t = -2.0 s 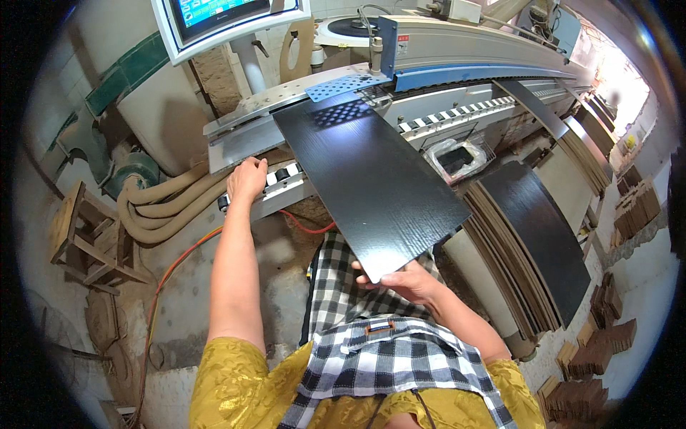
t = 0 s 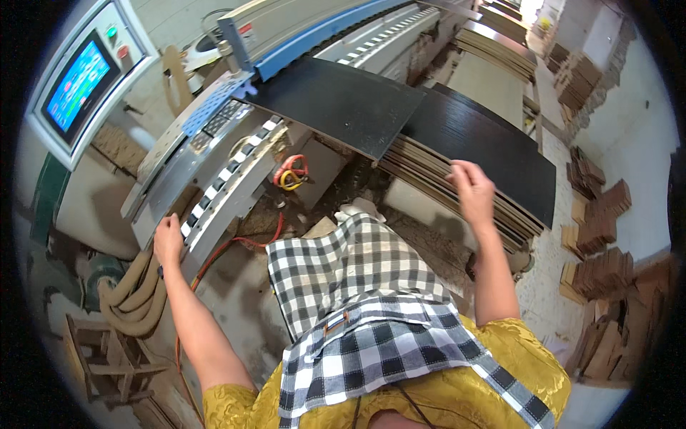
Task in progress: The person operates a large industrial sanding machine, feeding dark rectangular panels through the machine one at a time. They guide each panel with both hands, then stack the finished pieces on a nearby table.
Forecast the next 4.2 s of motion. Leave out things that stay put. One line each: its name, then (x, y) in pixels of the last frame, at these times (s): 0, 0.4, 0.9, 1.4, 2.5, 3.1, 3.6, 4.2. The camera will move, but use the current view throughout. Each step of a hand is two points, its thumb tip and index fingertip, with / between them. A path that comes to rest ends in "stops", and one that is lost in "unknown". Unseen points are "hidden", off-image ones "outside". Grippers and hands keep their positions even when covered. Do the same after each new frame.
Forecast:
black rectangular panel: (488, 150) (487, 152) (482, 147) (504, 182) (233, 203) (228, 197) (255, 165) (374, 40)
right hand: (456, 167)/(453, 163) (553, 194)/(565, 192) (551, 194)/(563, 195) (538, 261)/(530, 254) (317, 285)/(302, 271) (302, 280)/(295, 276) (333, 234)/(329, 240) (467, 164)/(461, 162)

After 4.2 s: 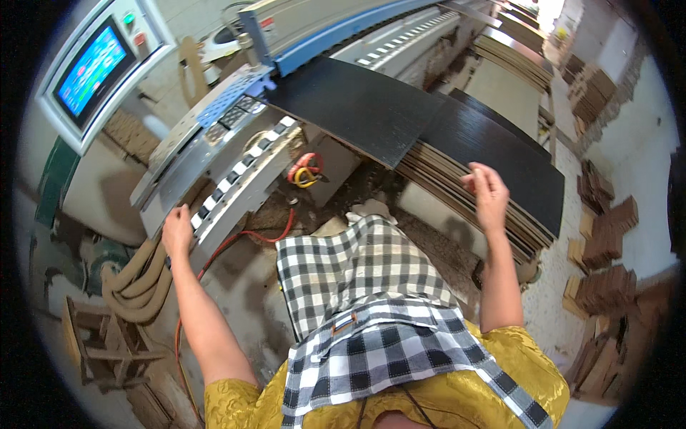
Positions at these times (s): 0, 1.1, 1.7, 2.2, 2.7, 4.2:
black rectangular panel: (498, 161) (514, 188) (382, 163) (222, 208) (215, 209) (341, 44)
right hand: (480, 171)/(473, 168) (543, 265)/(536, 263) (471, 257)/(458, 235) (325, 274)/(307, 254) (312, 281)/(298, 264) (518, 181)/(518, 171)

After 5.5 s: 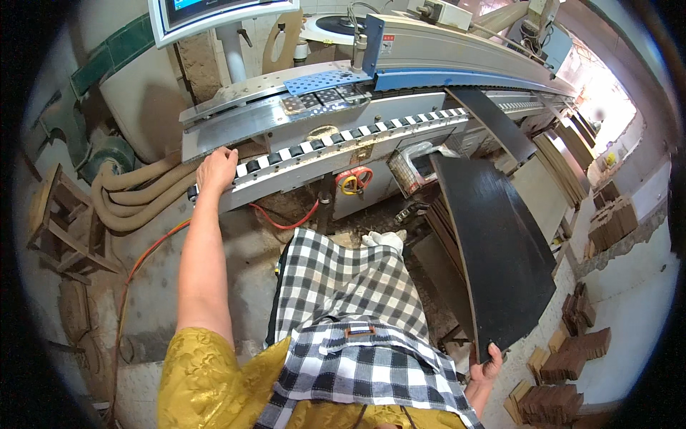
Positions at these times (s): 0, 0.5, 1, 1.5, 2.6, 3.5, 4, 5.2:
black rectangular panel: (496, 249) (371, 184) (325, 171) (338, 168) (523, 105) stops
black rectangular panel: hidden (510, 240) (510, 240) (510, 240) (510, 240) (508, 252) (509, 258) (333, 168)
right hand: (493, 342)/(494, 329) (412, 279)/(403, 264) (330, 281)/(323, 262) (331, 277)/(329, 262) (497, 246)/(489, 245) (535, 333)/(529, 337) (500, 346)/(497, 334) (330, 278)/(326, 261)

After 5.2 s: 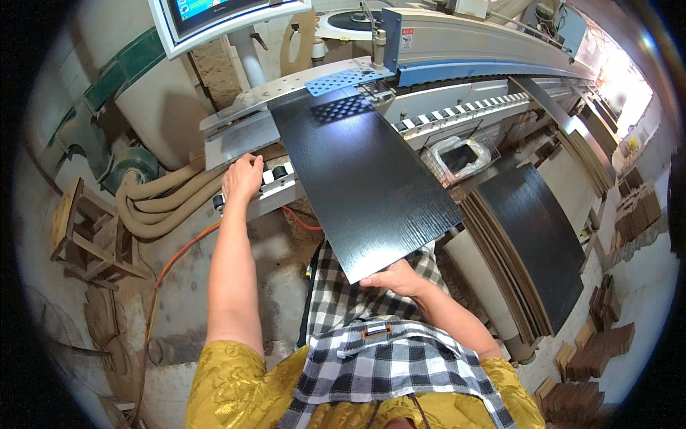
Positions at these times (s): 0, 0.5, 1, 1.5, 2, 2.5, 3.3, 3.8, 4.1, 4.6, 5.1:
black rectangular panel: (361, 180) (391, 172) (441, 156) (538, 104) stops
black rectangular panel: (536, 239) (536, 239) (536, 239) (536, 239) (539, 241) (535, 261) (394, 187) (358, 180) (361, 182) (387, 168) (440, 152)
right hand: (361, 282)/(357, 265) (388, 263)/(387, 249) (451, 224)/(443, 234) (562, 295)/(573, 293) (568, 308)/(575, 315) (527, 353)/(525, 343) (430, 267)/(421, 250) (357, 283)/(350, 265) (362, 282)/(363, 265) (392, 260)/(392, 242) (454, 221)/(449, 237)

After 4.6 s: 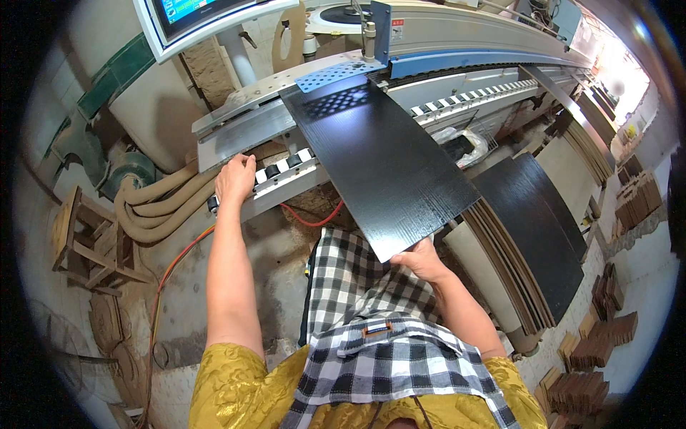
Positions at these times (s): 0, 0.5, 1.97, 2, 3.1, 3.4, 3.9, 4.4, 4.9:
black rectangular panel: (378, 164) (432, 145) (526, 109) stops
black rectangular panel: (535, 231) (535, 231) (537, 266) (538, 266) (328, 191) (322, 189) (354, 174) (417, 148) (533, 101)
right hand: (390, 256)/(390, 238) (452, 214)/(448, 230) (535, 341)/(533, 333) (534, 340)/(533, 331) (356, 286)/(350, 263) (353, 283)/(348, 265) (386, 258)/(385, 243) (447, 215)/(439, 225) (546, 267)/(553, 260)

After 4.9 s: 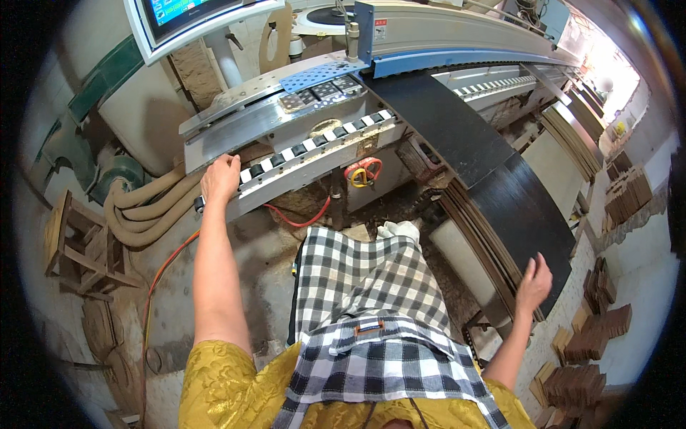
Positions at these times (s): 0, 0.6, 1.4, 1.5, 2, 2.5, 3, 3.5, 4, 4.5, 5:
black rectangular panel: (525, 225) (524, 228) (506, 237) (491, 218) (345, 178) (321, 179) (348, 166) (407, 144) (487, 109) stops
black rectangular panel: hidden hidden hidden hidden (517, 229) (517, 229) (517, 229) (517, 229) (517, 229) (521, 224) (522, 256)
right hand: (534, 262)/(541, 255) (555, 294)/(562, 298) (507, 335)/(508, 318) (502, 326)/(504, 306) (391, 265)/(376, 246) (334, 281)/(323, 262) (364, 260)/(359, 246) (431, 218)/(422, 227) (543, 276)/(554, 269) (553, 291)/(564, 294) (516, 335)/(515, 329)

